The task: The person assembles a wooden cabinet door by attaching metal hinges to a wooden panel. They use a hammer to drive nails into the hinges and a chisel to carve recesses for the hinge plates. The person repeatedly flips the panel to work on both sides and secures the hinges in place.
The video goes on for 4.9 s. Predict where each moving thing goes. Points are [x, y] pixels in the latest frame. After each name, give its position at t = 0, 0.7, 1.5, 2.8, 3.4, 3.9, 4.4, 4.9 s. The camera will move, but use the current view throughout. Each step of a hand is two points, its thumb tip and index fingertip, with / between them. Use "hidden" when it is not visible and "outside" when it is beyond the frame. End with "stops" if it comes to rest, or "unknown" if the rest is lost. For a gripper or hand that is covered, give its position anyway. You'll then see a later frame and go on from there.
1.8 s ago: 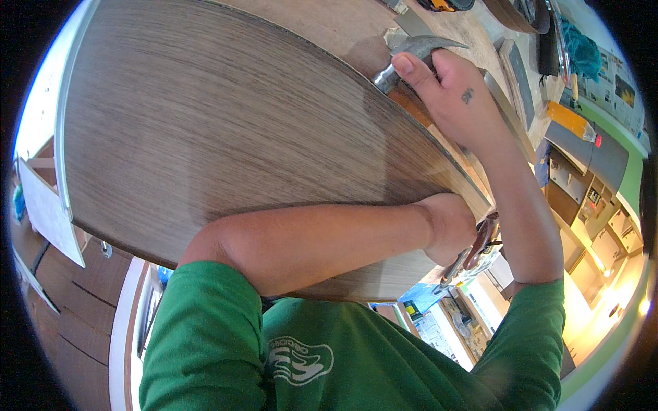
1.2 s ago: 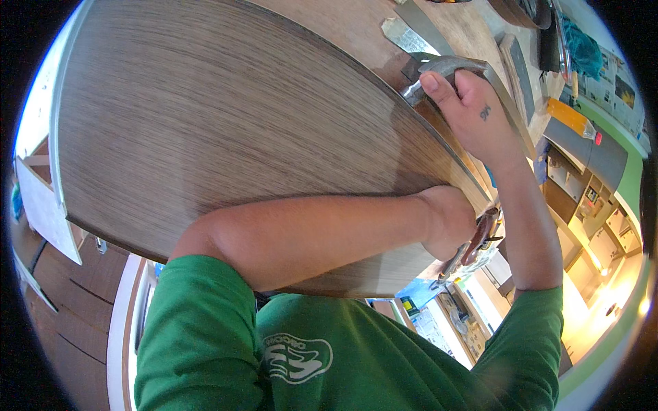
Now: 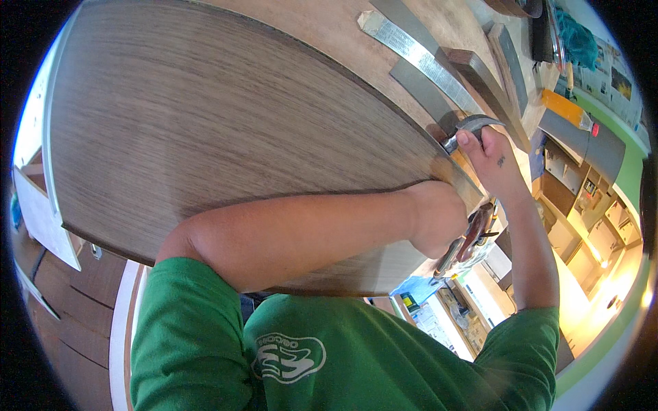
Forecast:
claw hammer with blue handle: [483, 150] [472, 120] [438, 82] [450, 100] [402, 44] [360, 7] [427, 67] [472, 127]
left hand: [434, 246]/[430, 232] [436, 243]/[435, 229] [445, 244]/[442, 231] [445, 248]/[442, 235] [448, 253]/[443, 231] [446, 253]/[444, 232] [445, 246]/[442, 231] [442, 246]/[439, 231]
right hand: [455, 133]/[463, 139] [455, 77]/[453, 108] [377, 46]/[409, 79] [395, 58]/[430, 95] [325, 12]/[364, 43] outside/[327, 16] [355, 31]/[401, 68] [427, 92]/[440, 111]

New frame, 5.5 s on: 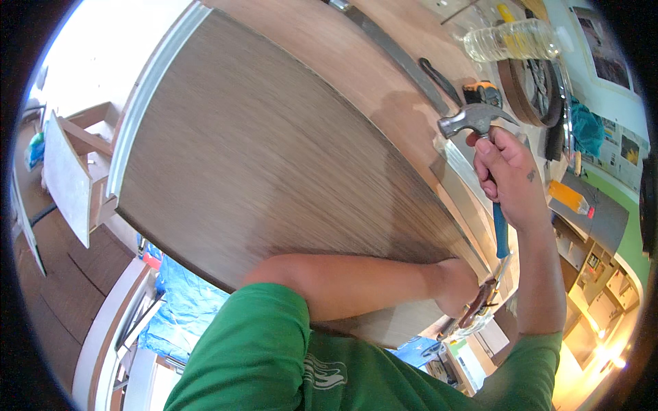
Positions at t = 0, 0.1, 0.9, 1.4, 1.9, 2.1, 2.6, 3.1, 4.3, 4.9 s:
claw hammer with blue handle: [489, 162] [472, 153] [423, 100] [422, 116] [425, 110] [422, 112] [400, 68] [383, 56] [410, 66] [416, 59]
right hand: [479, 137]/[467, 142] [461, 125]/[447, 131] [391, 64]/[386, 80] [397, 76]/[392, 86] [397, 78]/[397, 91] [391, 77]/[391, 92] [362, 30]/[360, 47] [340, 18]/[340, 34] [389, 32]/[384, 46] [389, 31]/[391, 56]

